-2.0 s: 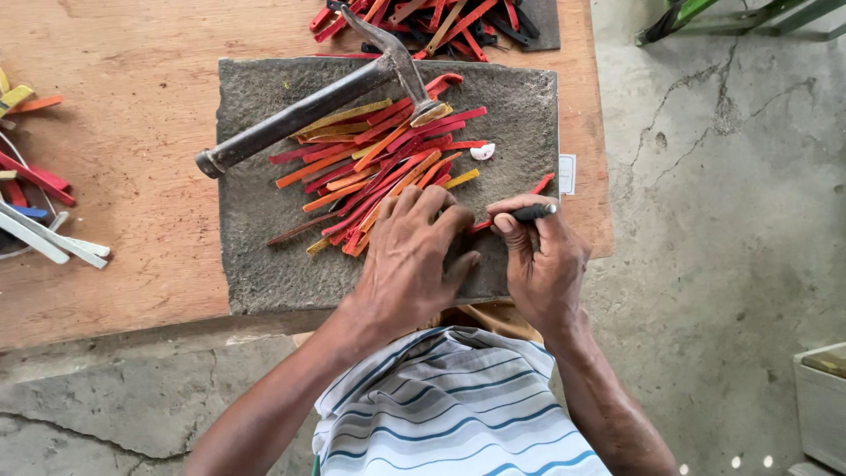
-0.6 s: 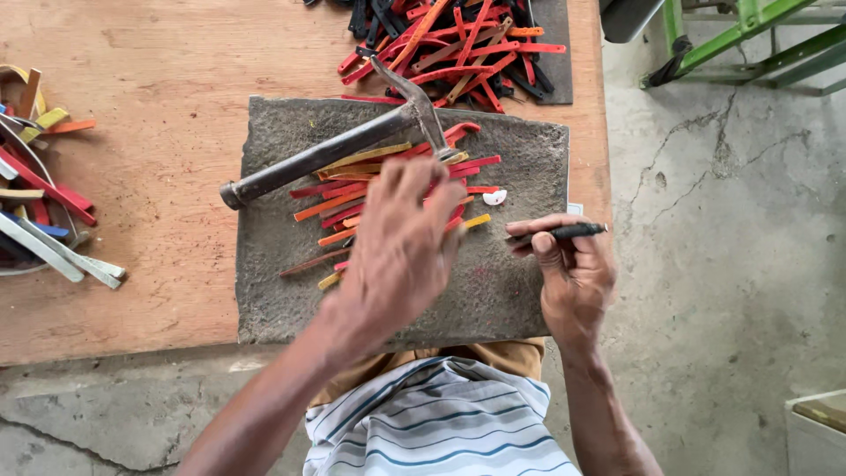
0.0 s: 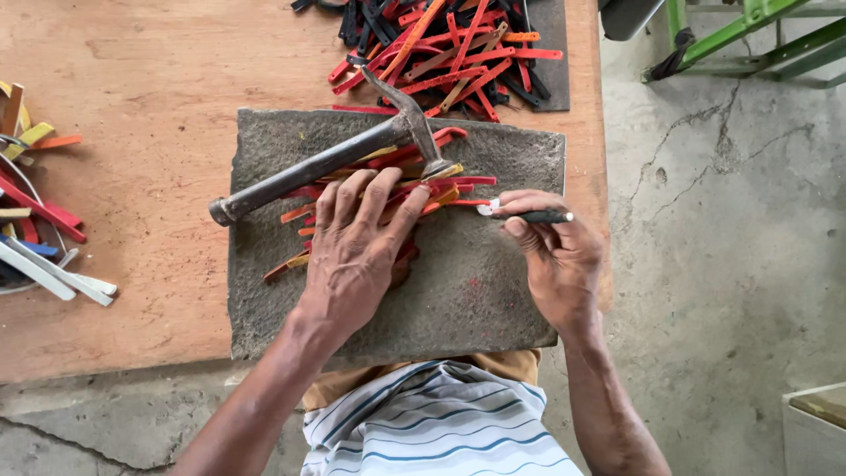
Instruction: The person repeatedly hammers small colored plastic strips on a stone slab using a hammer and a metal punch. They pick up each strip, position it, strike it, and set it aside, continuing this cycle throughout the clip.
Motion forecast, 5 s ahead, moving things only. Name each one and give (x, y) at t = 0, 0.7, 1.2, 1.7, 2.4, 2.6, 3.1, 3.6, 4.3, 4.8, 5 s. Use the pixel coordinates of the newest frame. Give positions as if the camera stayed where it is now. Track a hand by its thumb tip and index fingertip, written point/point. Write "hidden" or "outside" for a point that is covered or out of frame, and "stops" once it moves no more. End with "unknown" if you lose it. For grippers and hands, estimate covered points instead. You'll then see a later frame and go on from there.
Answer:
black metal punch: (534, 217) (535, 186) (544, 176) (547, 178) (560, 172) (557, 173) (554, 180) (576, 199) (562, 215) (521, 263) (515, 256)
red plastic strip: hidden hidden hidden hidden (482, 271) (477, 270) (484, 255) (480, 254) (477, 250) (483, 273) (483, 272)
bunch of red, orange and yellow strips: (383, 212) (368, 201) (370, 204) (366, 212) (365, 221) stops
left hand: (390, 234)/(419, 183) (411, 262)/(396, 248) (391, 268)/(392, 248) (378, 278)/(380, 255) (471, 277)/(476, 231) (449, 290)/(458, 243) (439, 273)/(464, 249) (451, 359)/(481, 279) (426, 289)/(442, 227) (455, 279)/(453, 218) (461, 279)/(463, 221)
right hand: (509, 223)/(509, 211) (509, 191)/(512, 177) (516, 177)/(520, 169) (531, 179)/(532, 171) (541, 170)/(534, 169) (537, 172)/(531, 169) (534, 178)/(530, 177) (559, 201)/(552, 193) (542, 216)/(539, 205) (498, 270)/(504, 255) (489, 264)/(494, 251)

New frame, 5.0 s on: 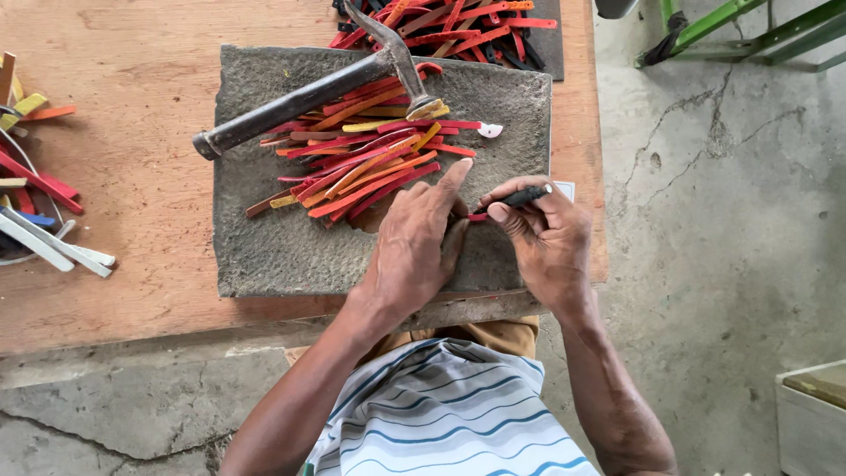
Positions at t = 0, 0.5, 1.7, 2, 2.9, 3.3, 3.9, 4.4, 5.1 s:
metal hammer: (319, 93) (319, 93) (313, 80) (287, 46) (407, 162) (412, 169) (325, 126) (331, 120) (331, 120)
black metal punch: (517, 200) (513, 197) (496, 203) (497, 200) (488, 200) (498, 194) (512, 187) (543, 190) (554, 176)
red plastic strip: (485, 216) (478, 214) (469, 214) (470, 212) (514, 207) (516, 209) (480, 213) (502, 212) (499, 194)
left hand: (462, 225)/(465, 158) (453, 230)/(460, 162) (322, 91)/(295, 80) (300, 68)/(278, 44) (412, 167)/(402, 152) (401, 174)/(429, 152) (351, 118)/(348, 92) (473, 215)/(460, 203) (494, 208)/(478, 173)
right hand: (490, 209)/(496, 196) (489, 207)/(494, 196) (470, 211)/(472, 203) (472, 208)/(471, 201) (467, 207)/(468, 204) (464, 213)/(467, 206) (487, 196)/(484, 194) (517, 194)/(515, 189) (529, 181)/(526, 177)

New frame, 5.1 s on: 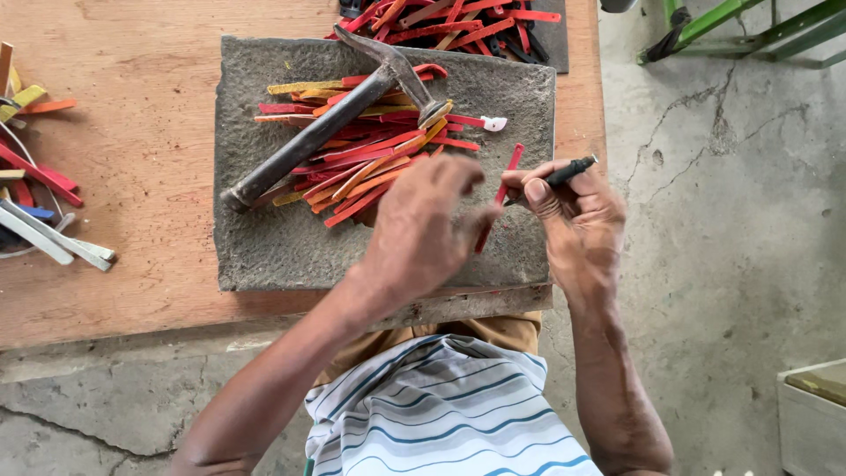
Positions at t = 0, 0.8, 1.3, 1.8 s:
black metal punch: (555, 178) (563, 200) (518, 198) (509, 199)
red plastic strip: (500, 197) (498, 204) (481, 209) (476, 212)
left hand: (495, 211)/(478, 176) (457, 235)/(455, 204) (458, 226)/(462, 201) (429, 219)/(429, 197)
right hand: (529, 184)/(527, 179) (548, 209)/(532, 203) (494, 208)/(499, 193) (485, 208)/(487, 200)

